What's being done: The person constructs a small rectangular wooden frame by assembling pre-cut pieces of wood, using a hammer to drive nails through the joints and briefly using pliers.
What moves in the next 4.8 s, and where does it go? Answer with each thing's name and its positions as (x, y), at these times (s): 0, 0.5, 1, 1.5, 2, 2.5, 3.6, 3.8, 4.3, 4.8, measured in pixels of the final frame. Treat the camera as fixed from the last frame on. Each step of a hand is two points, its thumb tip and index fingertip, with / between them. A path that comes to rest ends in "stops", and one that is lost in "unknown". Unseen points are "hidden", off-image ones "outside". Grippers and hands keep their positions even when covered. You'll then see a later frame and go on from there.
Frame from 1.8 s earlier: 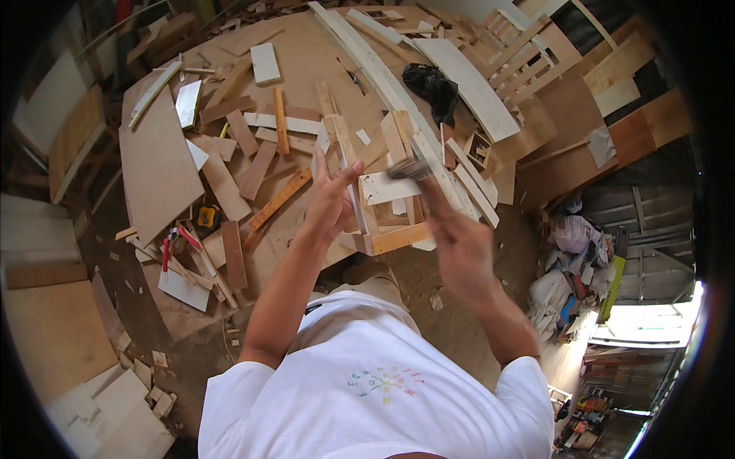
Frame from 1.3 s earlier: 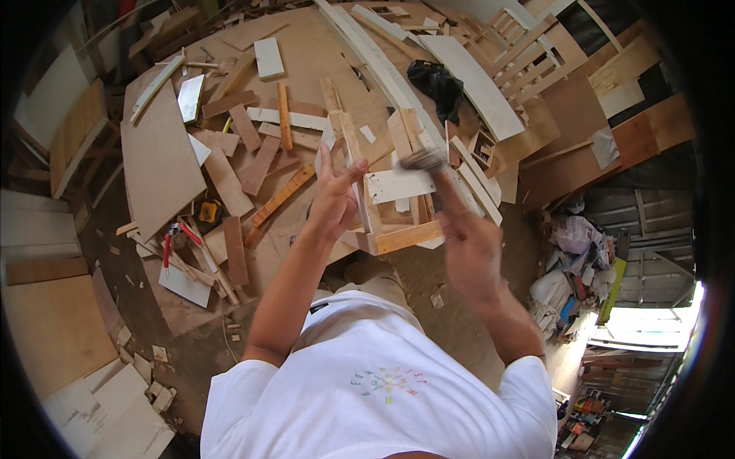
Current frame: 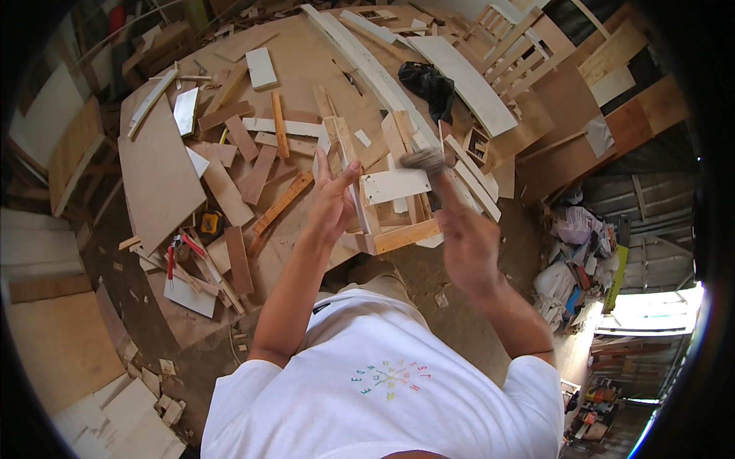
small wooden frame with white panels: (380, 186) (380, 187) (380, 187) (380, 184) (376, 186) (374, 184) (360, 185) (360, 205) (343, 171) (341, 178)
hammer with wooden handle: (438, 180) (422, 195) (403, 199) (404, 196) (391, 208) (481, 194) (403, 115) (386, 121) (403, 159) (403, 213)
left hand: (355, 165)/(322, 150) (356, 166)/(327, 147) (355, 166)/(324, 148) (355, 166)/(323, 149) (354, 164)/(324, 145) (353, 168)/(323, 149) (329, 196)/(330, 203) (334, 211)/(327, 214) (354, 231)/(310, 201) (352, 253)/(321, 230)
right hand: (434, 223)/(422, 185) (426, 231)/(412, 189) (424, 229)/(408, 190) (428, 220)/(423, 180) (416, 233)/(400, 194) (466, 225)/(470, 190) (407, 130)/(384, 127) (388, 135)/(368, 148) (394, 166)/(387, 163) (389, 205)/(388, 200)

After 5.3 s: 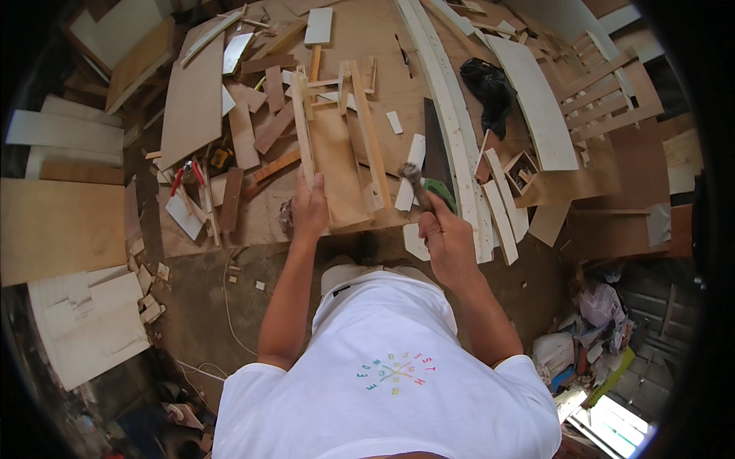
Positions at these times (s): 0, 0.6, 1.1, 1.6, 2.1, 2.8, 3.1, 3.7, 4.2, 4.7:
small wooden frame with white panels: (340, 149) (343, 149) (343, 148) (342, 149) (342, 151) (339, 142) (338, 152) (355, 149) (355, 149) (360, 157)
hammer with wooden handle: (419, 190) (421, 206) (409, 208) (396, 212) (398, 198) (410, 122) (422, 143) (425, 157) (419, 155) (463, 147)
left hand: (320, 177)/(310, 166) (322, 177)/(308, 162) (321, 176)/(307, 162) (322, 177)/(312, 164) (307, 220)/(321, 193) (303, 140)/(314, 134) (283, 103)/(303, 117) (313, 107)/(330, 119) (332, 145)/(321, 123) (345, 156)/(345, 147)
right hand: (424, 214)/(420, 203) (401, 227)/(411, 227) (395, 229)/(407, 231) (395, 224)/(405, 227) (393, 197)/(390, 201) (400, 137)/(391, 128) (404, 163)/(403, 149) (398, 181)/(404, 156) (400, 175)/(410, 155) (464, 178)/(474, 131)

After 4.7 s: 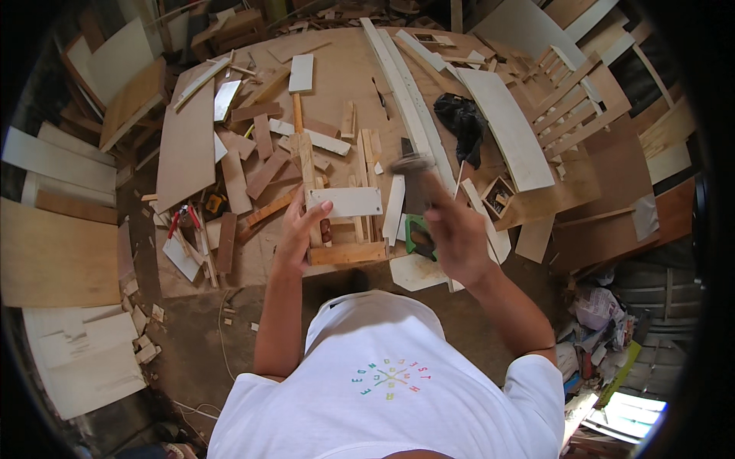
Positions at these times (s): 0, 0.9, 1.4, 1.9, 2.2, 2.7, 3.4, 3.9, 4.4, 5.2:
small wooden frame with white panels: (341, 201) (338, 203) (338, 204) (337, 206) (338, 207) (338, 206) (338, 215) (334, 215) (338, 220) (342, 209)
hammer with wooden handle: (427, 184) (414, 183) (410, 186) (414, 188) (462, 162) (460, 174) (440, 195) (392, 198) (384, 202) (388, 193)
left hand: (328, 202)/(327, 193) (327, 205)/(322, 185) (326, 205)/(327, 197) (327, 205)/(323, 190) (327, 210)/(324, 198) (326, 208)/(325, 197) (326, 215)/(323, 197) (324, 249)/(289, 216) (373, 276)/(348, 266) (371, 264)/(347, 260)
right hand: (431, 211)/(435, 169) (423, 213)/(414, 172) (424, 209)/(419, 171) (423, 215)/(418, 174) (428, 214)/(425, 168) (428, 216)/(438, 167) (429, 218)/(428, 193) (377, 221)/(376, 206) (372, 242)/(362, 209) (372, 227)/(362, 205)

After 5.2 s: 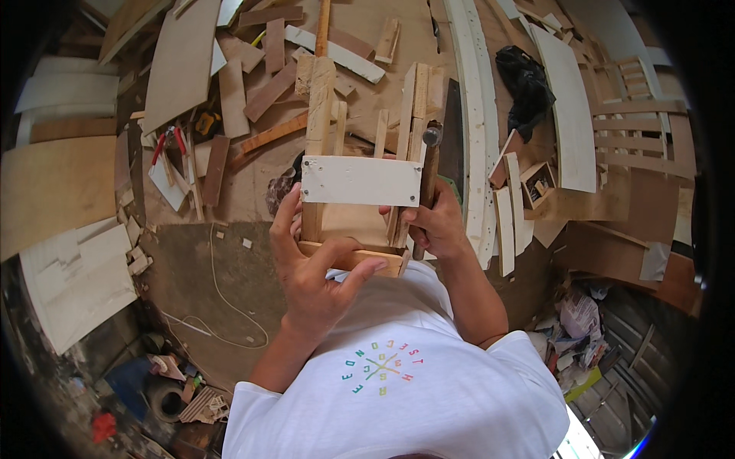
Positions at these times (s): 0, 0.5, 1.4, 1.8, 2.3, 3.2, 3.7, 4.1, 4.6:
small wooden frame with white panels: (359, 174) (362, 170) (362, 170) (358, 156) (357, 147) (362, 156) (362, 157) (365, 154) (352, 169)
hammer with wooden handle: (428, 166) (430, 166) (429, 164) (427, 152) (427, 145) (428, 152) (428, 153) (435, 159) (428, 177)
left hand: (383, 264)/(353, 251) (382, 260)/(350, 242) (381, 260)/(364, 242) (378, 247)/(360, 226) (376, 239)/(361, 215) (390, 252)/(369, 227) (395, 255)/(369, 230) (389, 247)/(372, 226) (372, 253)/(366, 243)
right hand: (396, 213)/(389, 168) (392, 209)/(393, 177) (395, 200)/(400, 168) (396, 180)/(397, 155) (398, 165)/(397, 140) (399, 186)/(398, 158) (398, 190)/(398, 170) (403, 195)/(398, 159) (389, 213)/(387, 179)

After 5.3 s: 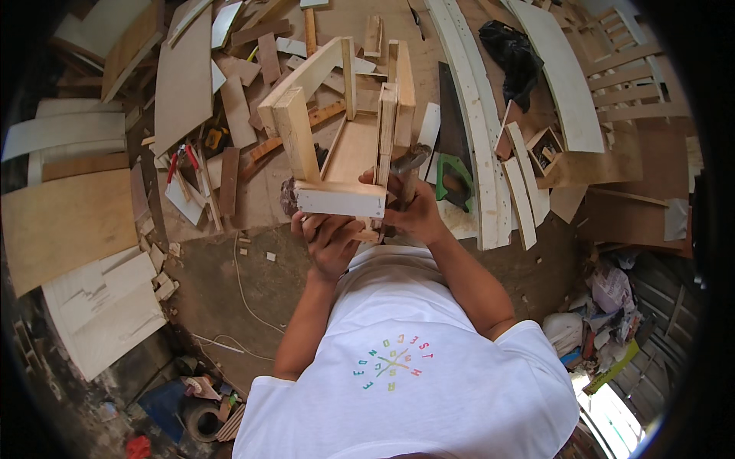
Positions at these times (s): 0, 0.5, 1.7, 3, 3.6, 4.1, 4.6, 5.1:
small wooden frame with white panels: (341, 140) (347, 136) (327, 165) (336, 166) (335, 164) (330, 166) (327, 165) (337, 163)
hammer with wooden handle: (409, 178) (363, 201) (339, 230) (339, 241) (333, 244) (387, 269) (369, 220) (377, 226)
left hand: (355, 230)/(358, 230) (317, 213)/(316, 203) (341, 226)/(324, 204) (310, 142)/(304, 146) (309, 140)/(300, 141) (306, 139)/(299, 148) (302, 136)/(298, 139) (304, 134)/(305, 140)
right hand: (374, 216)/(374, 171) (337, 212)/(350, 190) (345, 256)/(351, 239) (340, 262)/(352, 263) (350, 262)/(359, 264) (353, 266)/(367, 265) (359, 249)/(369, 250) (347, 237)/(368, 231)

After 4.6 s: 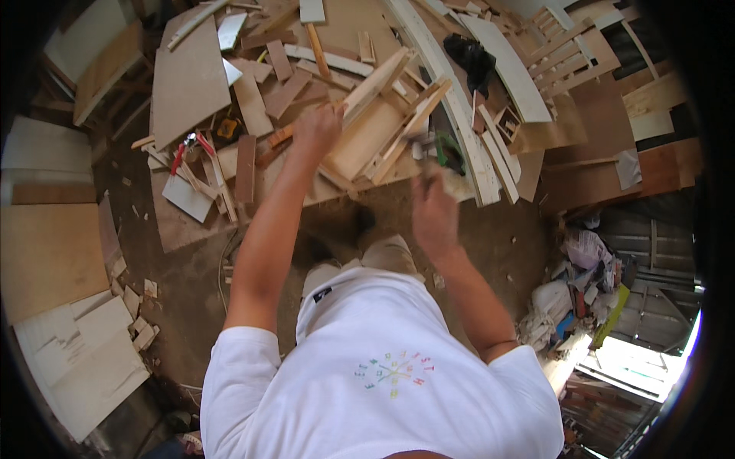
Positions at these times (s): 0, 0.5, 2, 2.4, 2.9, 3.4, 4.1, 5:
small wooden frame with white panels: (376, 122) (380, 122) (394, 74) (390, 105) (384, 130) (383, 116) stops
hammer with wooden handle: (423, 155) (418, 171) (457, 80) (448, 89) (429, 119) (431, 111) (486, 152) (510, 139)
left hand: (347, 103)/(332, 113) (347, 103)/(336, 116) (350, 32)/(361, 34) (327, 41)/(350, 46) (395, 167)/(358, 103) (393, 140)/(374, 89) (469, 162)/(473, 149) (501, 146)/(500, 141)
right hand: (417, 182)/(424, 183) (396, 183)/(408, 181) (448, 108)/(439, 86) (432, 103)/(427, 93) (421, 111)/(417, 121) (422, 99)/(418, 107) (477, 156)/(472, 160) (507, 144)/(511, 151)

